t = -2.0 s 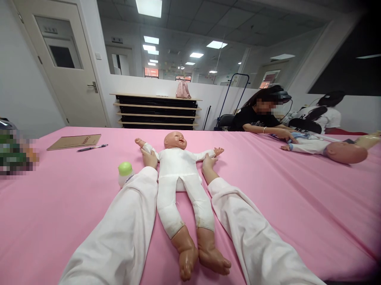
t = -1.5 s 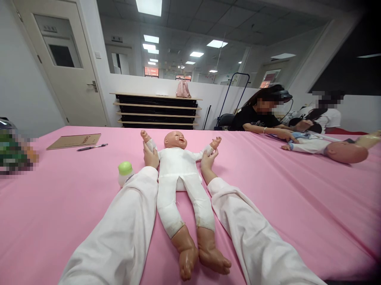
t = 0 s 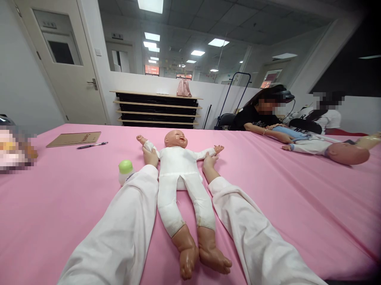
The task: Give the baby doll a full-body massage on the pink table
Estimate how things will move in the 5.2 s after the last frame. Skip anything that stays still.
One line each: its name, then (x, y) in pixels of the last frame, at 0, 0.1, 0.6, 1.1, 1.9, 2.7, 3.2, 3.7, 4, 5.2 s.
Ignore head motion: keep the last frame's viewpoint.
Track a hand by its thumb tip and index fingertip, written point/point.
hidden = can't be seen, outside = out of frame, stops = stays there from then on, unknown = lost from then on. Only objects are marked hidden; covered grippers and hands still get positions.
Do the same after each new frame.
right hand: (207, 152)/(214, 152) (207, 152)/(214, 152) (201, 151)/(207, 142) (192, 155)/(185, 146) (209, 154)/(219, 154) (186, 154)/(180, 148) (196, 152)/(196, 142) (208, 152)/(215, 151) (196, 151)/(201, 140) (204, 151)/(208, 147)

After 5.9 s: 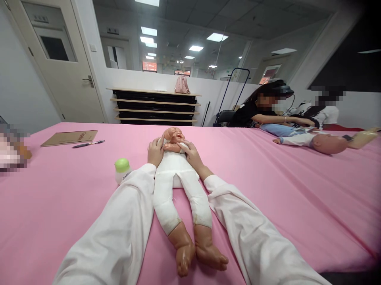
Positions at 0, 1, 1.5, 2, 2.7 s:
left hand: (163, 146)/(164, 135) (183, 132)/(181, 131) (183, 134)/(180, 130) (154, 137)/(151, 129) (160, 147)/(161, 141)

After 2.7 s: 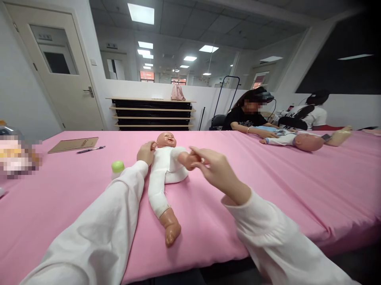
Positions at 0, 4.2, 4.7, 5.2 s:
left hand: (155, 149)/(156, 144) (135, 154)/(130, 148) (141, 171)/(140, 161) (146, 180)/(152, 177)
right hand: (196, 162)/(189, 154) (233, 214)/(225, 201) (228, 219)/(218, 197) (212, 180)/(208, 175)

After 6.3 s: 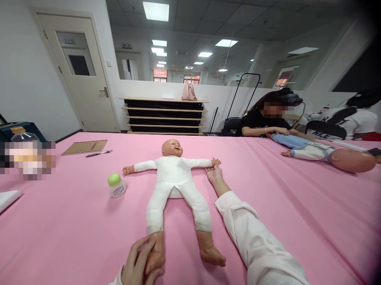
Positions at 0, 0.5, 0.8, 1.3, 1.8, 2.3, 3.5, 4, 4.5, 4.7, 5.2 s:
left hand: (154, 263)/(153, 242) (150, 227)/(160, 218) (197, 191)/(197, 194) (184, 206)/(187, 207) (165, 228)/(174, 225) (183, 192)/(188, 194) (185, 202)/(191, 203) (174, 253)/(180, 255) (188, 188)/(195, 186) (194, 188)/(197, 187) (194, 249)/(194, 253)
right hand: (216, 164)/(214, 158) (215, 151)/(213, 147) (183, 156)/(181, 151) (203, 152)/(202, 151) (207, 147)/(206, 144) (176, 161)/(174, 156) (179, 159)/(176, 154) (215, 153)/(212, 153) (176, 161)/(173, 157) (175, 163)/(173, 160) (213, 155)/(210, 154)

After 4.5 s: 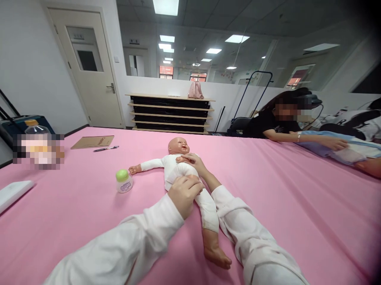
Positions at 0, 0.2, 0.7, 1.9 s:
left hand: (198, 189)/(205, 188) (202, 189)/(205, 188) (204, 252)/(202, 255) (189, 238)/(196, 238)
right hand: (184, 160)/(181, 156) (182, 162)/(180, 159) (221, 156)/(218, 155) (223, 154)/(218, 153)

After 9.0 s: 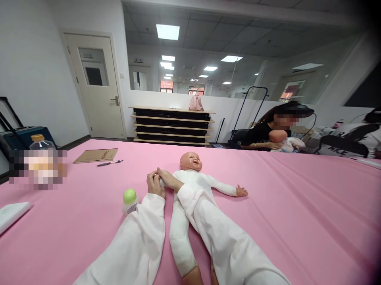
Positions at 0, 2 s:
left hand: (161, 185)/(160, 174) (154, 176)/(154, 174)
right hand: (157, 168)/(151, 178) (177, 155)/(172, 158)

